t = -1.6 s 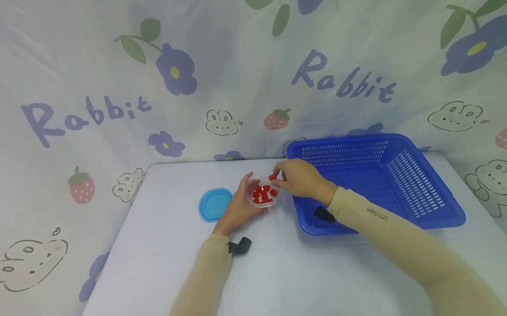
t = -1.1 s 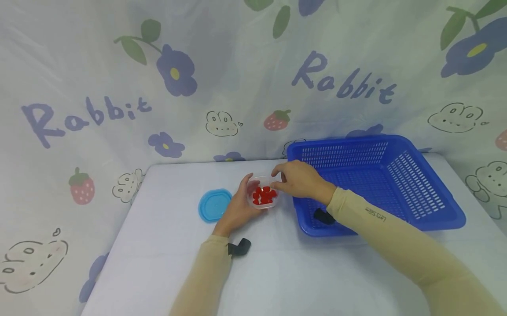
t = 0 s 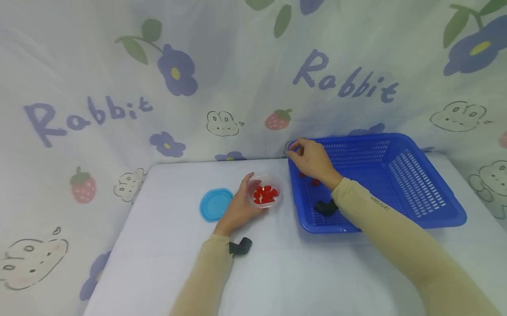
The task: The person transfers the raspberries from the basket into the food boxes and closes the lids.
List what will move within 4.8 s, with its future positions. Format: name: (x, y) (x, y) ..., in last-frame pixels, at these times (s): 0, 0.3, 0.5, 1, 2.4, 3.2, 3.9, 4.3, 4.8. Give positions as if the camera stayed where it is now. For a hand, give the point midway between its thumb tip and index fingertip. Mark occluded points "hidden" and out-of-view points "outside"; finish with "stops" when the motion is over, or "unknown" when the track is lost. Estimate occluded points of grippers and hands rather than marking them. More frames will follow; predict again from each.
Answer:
red raspberry: (302, 175) (302, 175) (302, 175) (302, 175) (303, 174) (303, 166) (302, 160) (294, 167) (281, 177)
right hand: (280, 151) (288, 154) (294, 155) (292, 169) (297, 176) (296, 170) (293, 166) (285, 172) (272, 183)

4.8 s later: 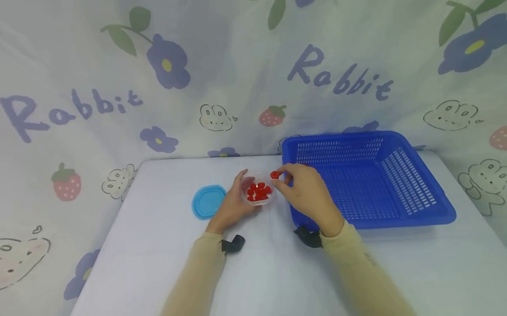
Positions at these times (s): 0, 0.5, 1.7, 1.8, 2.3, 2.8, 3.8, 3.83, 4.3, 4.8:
red raspberry: (275, 175) (256, 185) (255, 188) (255, 187) (255, 187) hidden hidden hidden hidden hidden
right hand: (265, 181) (246, 189) (246, 189) (247, 189) (245, 189) (236, 192) (262, 173) (264, 172) (290, 159) (300, 154)

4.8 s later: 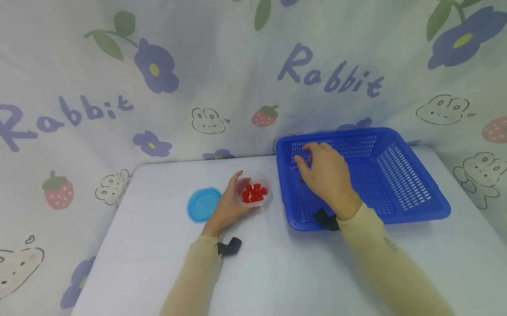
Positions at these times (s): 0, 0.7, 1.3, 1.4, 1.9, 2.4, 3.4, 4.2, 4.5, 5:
right hand: (292, 154) (291, 162) (292, 172) (292, 174) (293, 177) (297, 181) (291, 177) (289, 168) (286, 167) (284, 169)

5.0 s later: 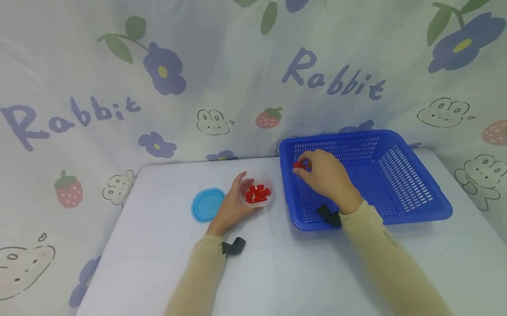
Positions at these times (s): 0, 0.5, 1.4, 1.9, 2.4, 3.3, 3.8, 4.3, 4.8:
red raspberry: (297, 165) (288, 168) (255, 184) (250, 188) (249, 190) (251, 190) hidden hidden hidden
right hand: (288, 169) (278, 173) (246, 186) (237, 190) (237, 192) (240, 191) (235, 193) (232, 190) (245, 179)

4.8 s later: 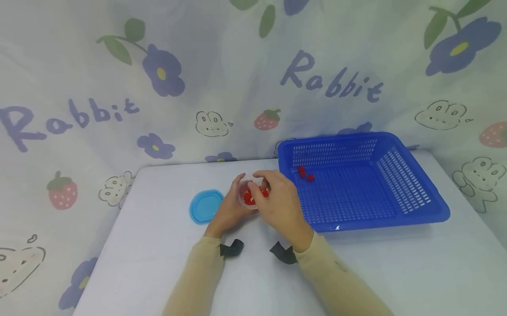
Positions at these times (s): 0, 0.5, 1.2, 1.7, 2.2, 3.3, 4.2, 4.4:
right hand: (243, 181) (265, 164) (284, 150) (292, 150) (298, 159) (304, 179) (302, 176) (303, 174)

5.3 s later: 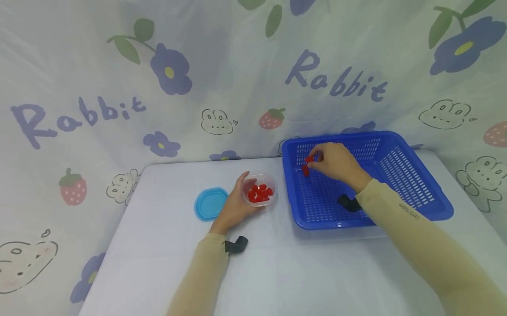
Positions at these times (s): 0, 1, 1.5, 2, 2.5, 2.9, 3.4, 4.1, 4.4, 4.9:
red raspberry: (309, 160) (288, 160) (271, 168) (256, 171) (247, 172) (246, 173) (252, 181) (251, 186) (250, 189) hidden
right hand: (301, 162) (279, 165) (262, 172) (246, 175) (239, 175) (238, 176) (245, 181) (244, 181) (241, 177) (239, 168)

